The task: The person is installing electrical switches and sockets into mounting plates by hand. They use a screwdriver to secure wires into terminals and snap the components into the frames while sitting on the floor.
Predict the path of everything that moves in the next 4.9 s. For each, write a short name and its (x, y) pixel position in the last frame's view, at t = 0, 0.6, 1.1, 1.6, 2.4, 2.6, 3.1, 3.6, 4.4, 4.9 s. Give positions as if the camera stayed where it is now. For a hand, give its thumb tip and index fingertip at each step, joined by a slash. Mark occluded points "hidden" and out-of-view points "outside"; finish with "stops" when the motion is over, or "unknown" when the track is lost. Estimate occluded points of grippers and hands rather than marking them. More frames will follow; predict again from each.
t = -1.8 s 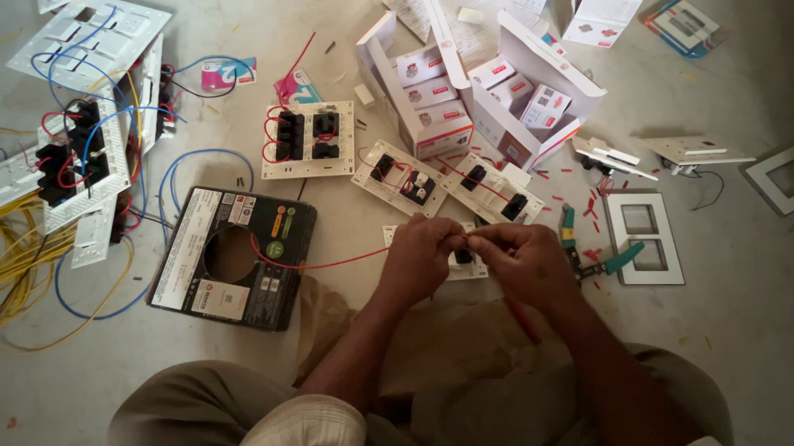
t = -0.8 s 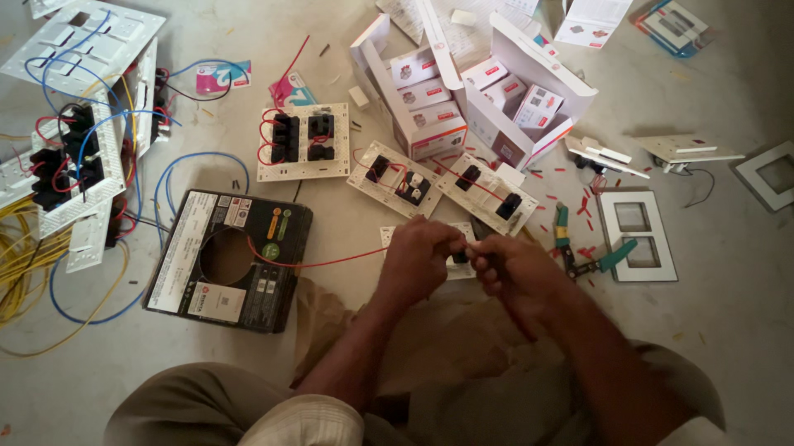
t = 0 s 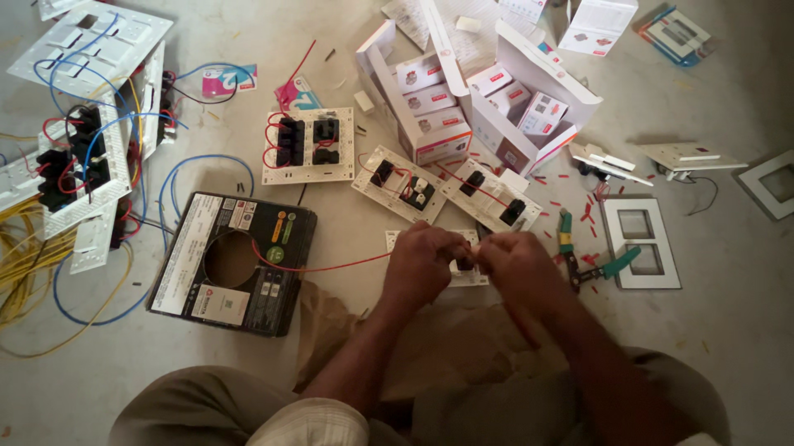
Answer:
right hand: (484, 251)/(483, 272) (467, 252)/(470, 243) (490, 238)/(491, 250) (481, 250)/(478, 252) (476, 241)/(476, 243) (479, 236)/(475, 257) (482, 248)/(483, 241) (475, 250)/(475, 235) (476, 250)/(482, 237) (477, 242)/(480, 236)

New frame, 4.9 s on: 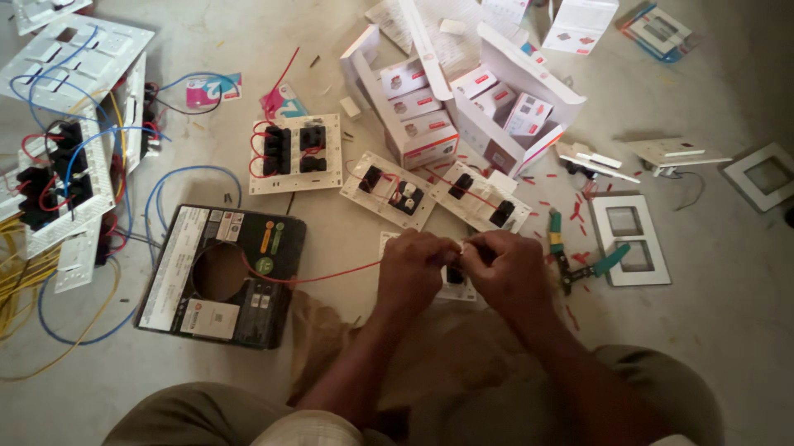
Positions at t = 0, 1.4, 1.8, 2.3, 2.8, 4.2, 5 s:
white switch and socket plate: (444, 271) (444, 271) (435, 272) (434, 266) (427, 233) (423, 248) (432, 245)
long red wire: (355, 269) (339, 277) (329, 307) (330, 307) (324, 308) (331, 311) (334, 303)
yellow-handled screwdriver: hidden hidden hidden hidden (530, 247) (492, 251) (489, 237)
left hand: (446, 252)/(454, 248) (410, 218)/(390, 221) (424, 245)/(405, 265) (428, 241)/(392, 234) (397, 215)/(400, 222) (414, 221)/(396, 226) (398, 222)/(398, 229)
right hand: (465, 247)/(469, 240) (475, 247)/(476, 248) (504, 235)/(511, 234) (517, 264)/(532, 260) (508, 264)/(539, 255) (496, 248)/(492, 255) (488, 239)/(490, 238)

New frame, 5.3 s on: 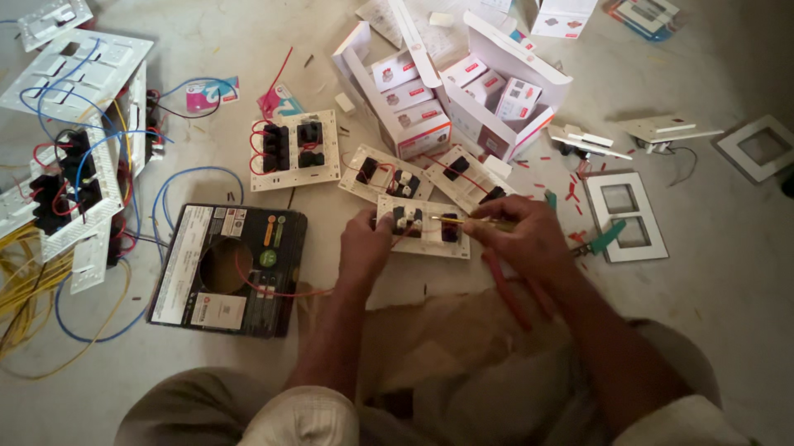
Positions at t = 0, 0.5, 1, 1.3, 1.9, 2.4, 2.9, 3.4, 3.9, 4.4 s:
yellow-handled screwdriver: (476, 223) (491, 204) (477, 221) (476, 227) (486, 222) (482, 245) (475, 251) (472, 261) (480, 254) (480, 248)
left hand: (388, 215)/(386, 216) (405, 239)/(388, 219) (409, 246)/(390, 215) (409, 246)/(387, 216) (408, 248)/(389, 216) (409, 248)/(393, 218) (408, 250)/(396, 220) (406, 251)/(391, 224) stops
right hand: (469, 228)/(476, 219) (486, 212)/(492, 200) (470, 225)/(487, 199) (470, 231)/(488, 202) (483, 225)/(507, 197) (477, 248)/(497, 219) (467, 257)/(485, 233) (462, 262)/(479, 243) (475, 257)/(492, 232) (476, 250)/(495, 226)

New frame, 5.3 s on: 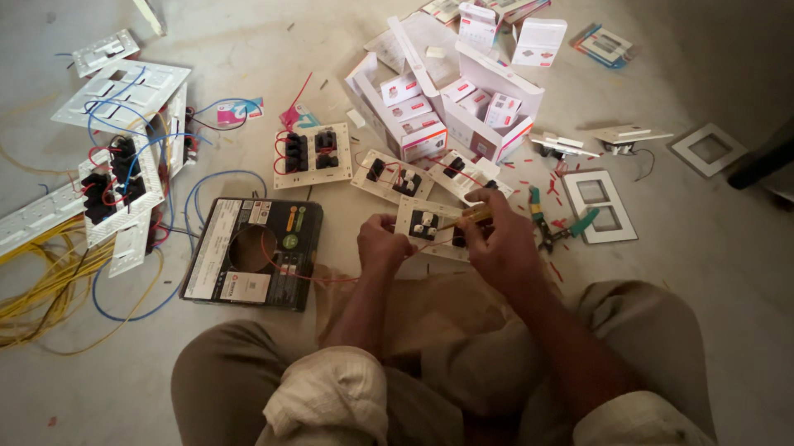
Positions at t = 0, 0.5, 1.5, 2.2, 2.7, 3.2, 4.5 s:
white switch and socket plate: (433, 230) (434, 227) (421, 211) (424, 214) (425, 218) (429, 226) (428, 225)
yellow-handled screwdriver: (466, 218) (464, 213) (472, 209) (473, 213) (468, 214) (472, 214) (497, 215)
left hand: (411, 246)/(398, 223) (415, 242)/(401, 219) (398, 193)/(394, 194) (400, 194)/(395, 193) (398, 200)/(394, 201) (395, 217)/(390, 203) (404, 225)/(401, 230)
right hand: (462, 220)/(471, 198) (460, 216)/(468, 192) (472, 206)/(478, 201) (465, 211)/(468, 211) (459, 218)/(466, 207) (459, 217)/(470, 197) (492, 193)/(510, 178)

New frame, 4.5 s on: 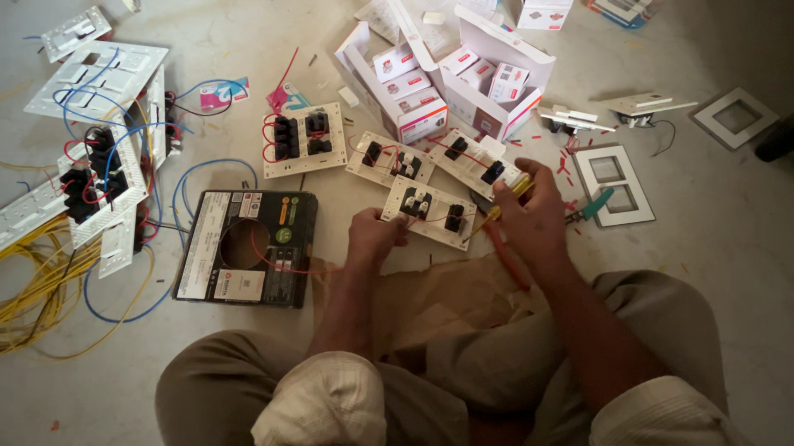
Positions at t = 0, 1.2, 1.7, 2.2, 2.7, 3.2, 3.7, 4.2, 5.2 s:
white switch and socket plate: (429, 213) (448, 162) (453, 163) (452, 163) (450, 163) (450, 167) (444, 182) (430, 191) (411, 203)
long red wire: (337, 270) (352, 260) (351, 258) (352, 256) (352, 258) (353, 257) (350, 267) (384, 251) (378, 249)
yellow-handled screwdriver: (504, 204) (504, 246) (506, 254) (507, 256) (506, 256) (512, 256) (510, 259) (506, 254) (507, 217)
left hand: (403, 214)/(400, 220) (417, 186)/(413, 182) (422, 186)/(414, 183) (423, 186)/(415, 184) (421, 186)/(414, 185) (431, 189)/(418, 186) (406, 169)/(415, 206) (400, 171)/(401, 213) (400, 169)/(407, 186)
right hand: (498, 181)/(518, 162) (493, 190)/(489, 187) (493, 194)/(490, 196) (493, 196)/(492, 193) (492, 195)/(491, 191) (496, 196)/(495, 190) (496, 196)/(491, 195) (483, 189)/(481, 208) (497, 205)/(509, 184)

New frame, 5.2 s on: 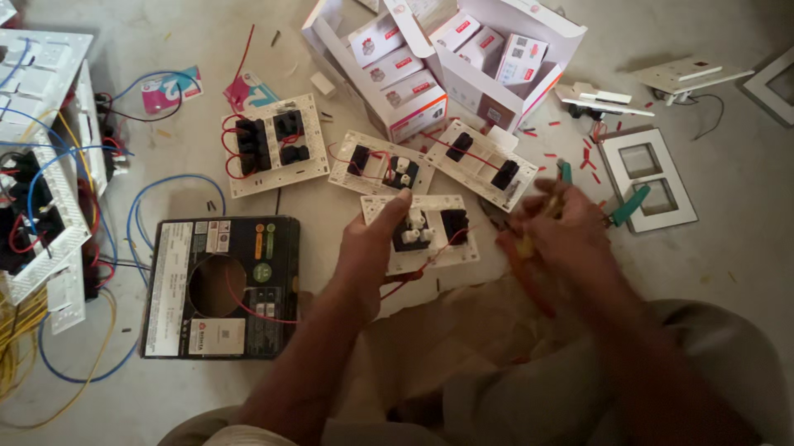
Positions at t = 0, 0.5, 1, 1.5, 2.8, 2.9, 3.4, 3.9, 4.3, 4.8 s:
white switch and socket plate: (421, 233) (424, 246) (421, 244) (420, 244) (435, 214) (433, 214) (437, 218) (436, 221) (437, 223) (423, 228)
long red wire: (385, 295) (391, 300) (391, 299) (390, 300) (401, 281) (401, 281) (402, 283) (400, 286) (399, 287) (390, 290)
yellow-handled screwdriver: (536, 230) (503, 213) (504, 216) (498, 214) (528, 201) (528, 201) (526, 202) (525, 204) stops
left hand: (404, 195)/(413, 207) (422, 208)/(423, 221) (416, 208)/(417, 231) (415, 212)/(417, 225) (392, 181)/(416, 191) (394, 181)/(416, 196) (397, 181)/(426, 197) (396, 184)/(423, 204) (397, 184)/(423, 203) (395, 189)/(404, 201)
right hand: (524, 218)/(536, 186) (502, 200)/(526, 192) (511, 196)/(522, 189) (492, 213)/(516, 185) (524, 195)/(555, 175) (523, 196)/(555, 173) (520, 197)/(550, 170) stops

